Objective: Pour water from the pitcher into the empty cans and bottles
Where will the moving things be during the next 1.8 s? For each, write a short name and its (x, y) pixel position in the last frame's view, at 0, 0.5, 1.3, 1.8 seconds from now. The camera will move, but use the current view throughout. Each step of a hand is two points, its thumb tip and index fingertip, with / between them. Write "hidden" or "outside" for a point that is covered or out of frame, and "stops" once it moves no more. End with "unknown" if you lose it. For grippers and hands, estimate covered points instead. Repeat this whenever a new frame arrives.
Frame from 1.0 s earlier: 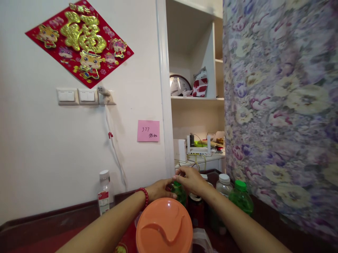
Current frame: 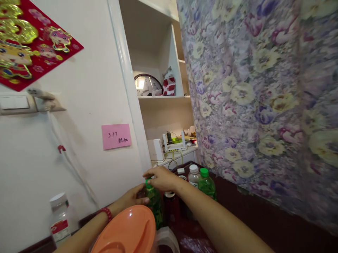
small green bottle with green cap: (154, 201) (153, 199) (142, 187) (141, 166)
left hand: (152, 200)/(157, 190) (151, 201)/(157, 189) (136, 186)/(135, 178) (132, 170)/(131, 164)
right hand: (144, 183)/(143, 177) (143, 188)/(146, 181) (137, 169)/(141, 167) (145, 151)/(147, 147)

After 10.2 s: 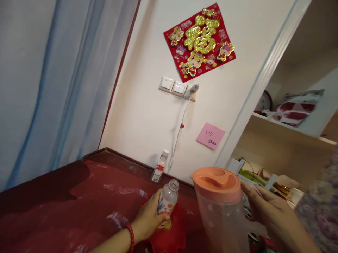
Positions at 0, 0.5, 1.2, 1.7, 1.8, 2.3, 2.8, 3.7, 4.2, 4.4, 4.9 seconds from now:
clear pitcher with orange lid: (221, 213) (216, 210) (216, 208) (217, 203) (217, 203) (217, 201) (217, 200) (218, 198) stops
right hand: (242, 183)/(244, 199) (225, 172)/(236, 189) (212, 166)/(223, 180) (207, 163)/(219, 175) (206, 163)/(216, 173) (203, 160)/(214, 171) (201, 160)/(215, 170) (198, 158)/(213, 167) (198, 159)/(212, 167) stops

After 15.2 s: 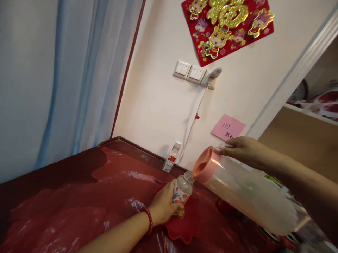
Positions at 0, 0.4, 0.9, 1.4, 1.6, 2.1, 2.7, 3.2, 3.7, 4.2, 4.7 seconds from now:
clear pitcher with orange lid: (243, 190) (243, 190) (243, 190) (241, 193) (236, 195) (244, 222) (248, 231) (258, 232) stops
white bottle cap: hidden hidden hidden hidden hidden hidden hidden hidden outside (195, 170) (193, 172)
left hand: (180, 208)/(181, 185) (180, 208)/(182, 185) (181, 208)/(181, 184) (180, 207)/(182, 184) (179, 205)/(182, 182) (181, 199)/(181, 178) (184, 198)/(181, 179) (187, 201)/(183, 180) (184, 201)/(182, 180) (182, 201)/(184, 181) (181, 201)/(183, 181)
right hand: (213, 150)/(229, 158) (214, 150)/(226, 157) (213, 151)/(227, 158) (215, 152)/(231, 160) (228, 155)/(244, 167) (288, 211)/(281, 222) (298, 239)/(288, 242) outside outside (192, 171)/(190, 165) (190, 172)/(189, 164)

